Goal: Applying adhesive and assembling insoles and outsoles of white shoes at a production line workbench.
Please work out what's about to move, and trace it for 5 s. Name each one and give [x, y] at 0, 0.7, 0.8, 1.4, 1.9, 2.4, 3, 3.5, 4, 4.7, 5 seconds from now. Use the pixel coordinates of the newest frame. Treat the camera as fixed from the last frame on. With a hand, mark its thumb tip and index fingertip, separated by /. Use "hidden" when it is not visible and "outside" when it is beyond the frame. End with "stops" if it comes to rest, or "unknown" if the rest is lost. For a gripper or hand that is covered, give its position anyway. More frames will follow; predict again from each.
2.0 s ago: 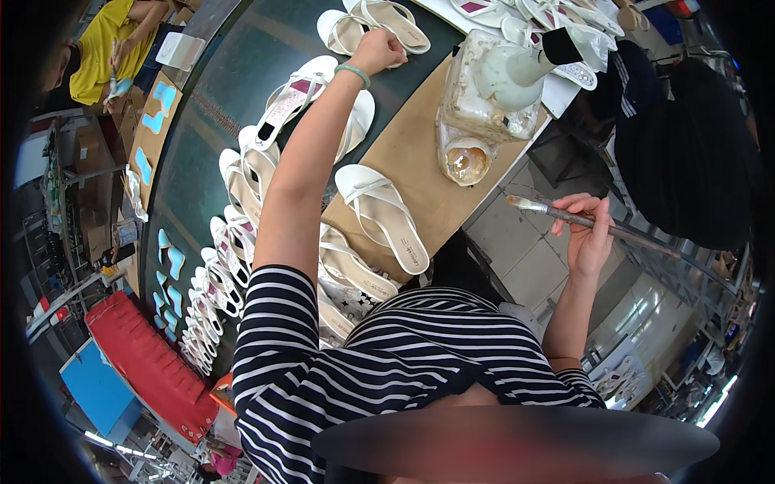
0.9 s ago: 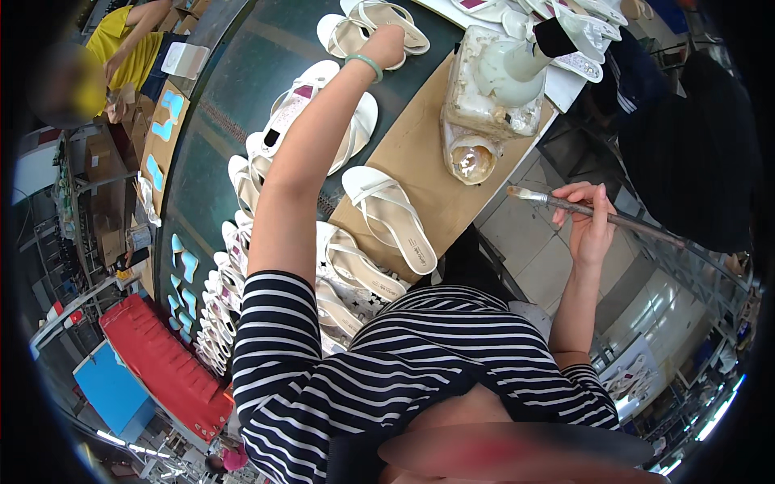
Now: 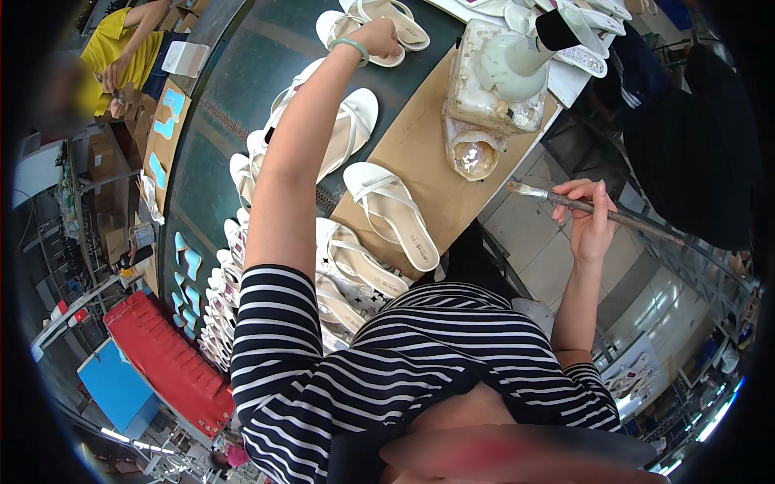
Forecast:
long-handled glue brush: [605, 213] [577, 191] [555, 181] [562, 200] [553, 206] [552, 243] [360, 405] [326, 426] [302, 429] [305, 446] [303, 443]
white strappy sandal: [351, 34] [356, 39] [356, 40] [359, 44] [358, 44] [311, 101] [297, 246] [297, 272] [297, 286] stops
left hand: [392, 55]/[387, 51] [395, 56]/[387, 55] [396, 57]/[387, 54] [396, 59]/[345, 37] [386, 60]/[332, 46] [333, 151]/[285, 100] [314, 300]/[269, 219] [317, 319]/[272, 245] [317, 333]/[272, 253] [316, 338]/[269, 257] [314, 338]/[265, 256]
right hand: [605, 184]/[575, 196] [519, 170]/[520, 168] [507, 168]/[510, 167] [507, 172]/[511, 170] [517, 193]/[515, 205] [513, 236]/[513, 217] [322, 370]/[323, 369] [314, 392]/[313, 393] [310, 402]/[307, 401] [308, 414]/[306, 415] [309, 412]/[307, 413]

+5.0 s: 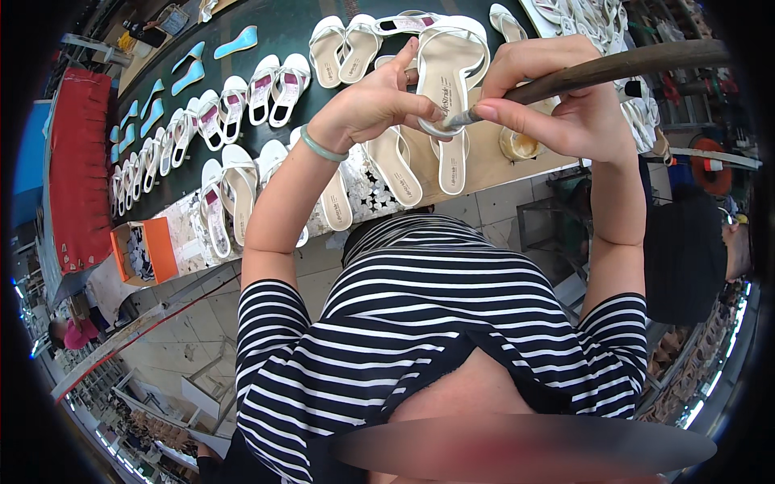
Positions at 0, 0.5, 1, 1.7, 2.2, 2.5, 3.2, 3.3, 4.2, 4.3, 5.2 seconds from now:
long-handled glue brush: [579, 75] [588, 67] [572, 58] [575, 67] [595, 89] [576, 65] [597, 101] [597, 103] [604, 75] [605, 77] [610, 94]
left hand: [437, 109]/[423, 43] [434, 110]/[419, 44] [438, 107]/[414, 40] [434, 103]/[419, 46] [433, 102]/[416, 46] [438, 100]/[411, 47] [435, 95]/[406, 50] [435, 95]/[405, 49] [436, 100]/[413, 49] [435, 100]/[415, 47] [434, 99]/[411, 53]
right hand: [487, 109]/[498, 102] [510, 95]/[527, 95] [479, 92]/[493, 91] [480, 92]/[495, 94] [497, 95]/[513, 97] [473, 98]/[484, 96] [482, 114]/[497, 114] [483, 114]/[500, 115] [480, 98]/[493, 100] stops

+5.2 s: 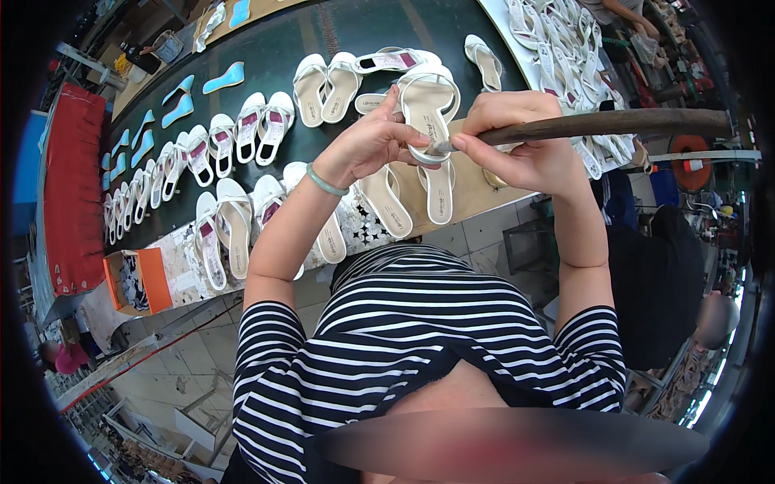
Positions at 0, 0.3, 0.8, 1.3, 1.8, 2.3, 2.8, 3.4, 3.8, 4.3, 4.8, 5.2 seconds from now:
long-handled glue brush: [581, 125] [587, 128] [573, 116] [602, 111] [582, 139] [626, 132] [487, 90] [496, 85] [498, 90] [594, 140] [621, 198] [545, 200]
white strappy sandal: [427, 111] [427, 112] [431, 108] [422, 87] [424, 90] [392, 55] [355, 32] [356, 40] [371, 47] [443, 77] [452, 53] [449, 57]
left hand: [423, 137]/[399, 91] [423, 136]/[401, 88] [424, 136]/[400, 90] [426, 126]/[392, 72] [428, 128]/[389, 73] [415, 104]/[356, 56] [411, 90]/[313, 48] [415, 100]/[317, 56] [416, 107]/[340, 60] [448, 96]/[432, 72] [457, 61]/[439, 56] [449, 70]/[447, 71]
right hand: [464, 140]/[477, 142] [471, 141]/[487, 144] [457, 141]/[471, 142] [569, 105]/[569, 111] [491, 139]/[502, 139] [631, 115]/[613, 121] [423, 123]/[431, 77] [431, 116]/[434, 89] [442, 111]/[438, 96] [547, 133]/[549, 127] [606, 178]/[593, 166] [542, 186]/[532, 184]

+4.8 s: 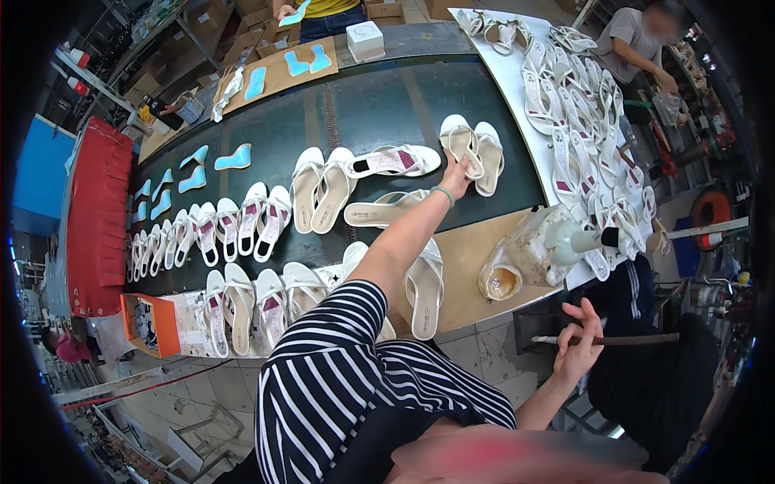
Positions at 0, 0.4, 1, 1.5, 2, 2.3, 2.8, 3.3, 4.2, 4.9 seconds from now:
long-handled glue brush: [605, 340] [531, 326] [459, 309] [474, 294] [477, 293] [481, 301] [526, 312] [536, 318] [580, 317] [533, 306]
white strappy sandal: [460, 145] [451, 158] stops
left hand: [465, 156]/[448, 148] [451, 174]/[452, 170] [321, 247]/[326, 233] [297, 270]/[302, 254] [298, 277]/[301, 261] [296, 274]/[302, 268] [334, 285]/[336, 300] [340, 283]/[351, 292] [337, 285]/[346, 302] [325, 295]/[332, 307]
right hand: [594, 318]/[583, 302] [526, 317]/[518, 312] [474, 314]/[478, 296] [470, 304]/[475, 301] [479, 309]/[483, 298] [479, 314]/[481, 312] [501, 307]/[495, 308] [514, 304]/[509, 322] [556, 293]/[533, 277] [493, 287]/[492, 282]

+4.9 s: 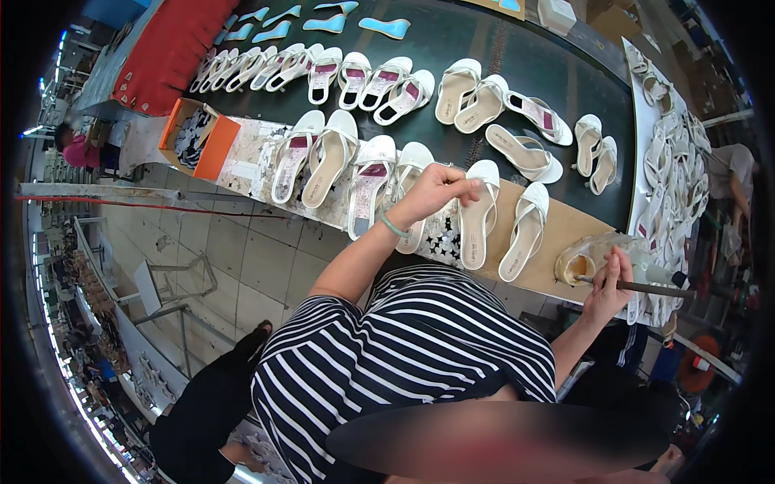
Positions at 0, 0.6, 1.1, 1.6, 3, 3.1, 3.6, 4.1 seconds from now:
long-handled glue brush: [632, 287] [634, 298] [637, 292] [627, 270] [643, 326] [640, 335] [615, 332] [618, 318]
light blue wedge sole: [384, 27] [384, 27] [384, 27] [389, 34] [366, 24] stops
left hand: [478, 183]/[470, 199] [436, 130]/[463, 164] [367, 41]/[379, 42] [403, 5]/[402, 11] [433, 35]/[420, 48] [446, 77]/[426, 94] [451, 198]/[451, 218] [346, 161]/[354, 185]
right hand: [613, 256]/[612, 253] [614, 268]/[611, 271] [630, 271]/[612, 273] [623, 254]/[606, 259] [643, 298]/[641, 286] [646, 310]/[646, 292] [631, 323]/[618, 298] [627, 304]/[616, 286]

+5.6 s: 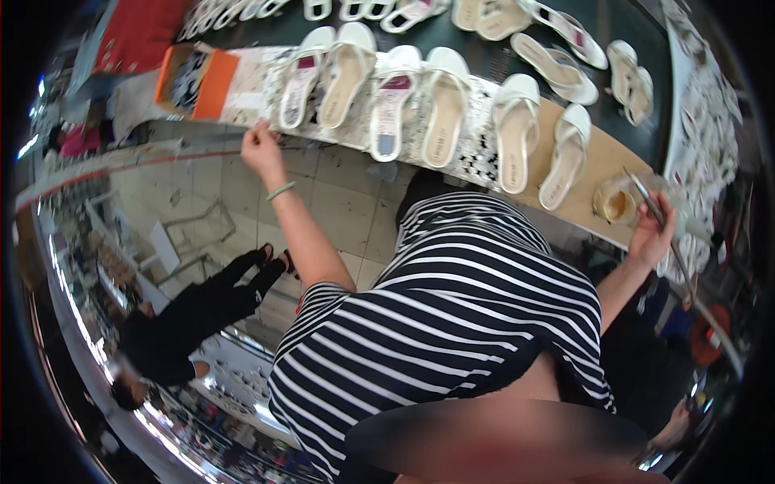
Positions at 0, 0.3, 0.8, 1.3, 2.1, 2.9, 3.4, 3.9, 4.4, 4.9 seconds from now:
long-handled glue brush: [662, 226] [664, 236] [597, 193] [622, 182] [591, 190] [548, 141] [550, 120] [586, 28] [658, 129] [654, 269]
pair of white sandals, one with purple patch: [559, 52] [559, 52] [559, 52] [559, 52] [565, 57] [334, 42] [292, 111] [306, 93] [537, 106] [575, 159]
pair of white sandals with beige insoles: [540, 144] [540, 144] [540, 144] [540, 144] [540, 144] [540, 145] [546, 140] [573, 46] [564, 34] [564, 34]
left hand: [267, 116]/[268, 122] [324, 90]/[330, 107] [492, 127]/[489, 126] [508, 125]/[501, 115] [571, 50]/[571, 50] [314, 33]/[308, 30] [274, 111]/[269, 116] [288, 98]/[281, 101] [518, 100]/[514, 96] [589, 147]/[584, 140]
right hand: [674, 218]/[661, 197] [673, 219]/[661, 197] [585, 201]/[578, 201] [606, 183]/[598, 180] [580, 198]/[573, 199] [533, 147]/[553, 152] [556, 138]/[555, 140] [585, 48]/[587, 54] [641, 125]/[630, 118] [644, 253]/[637, 242]

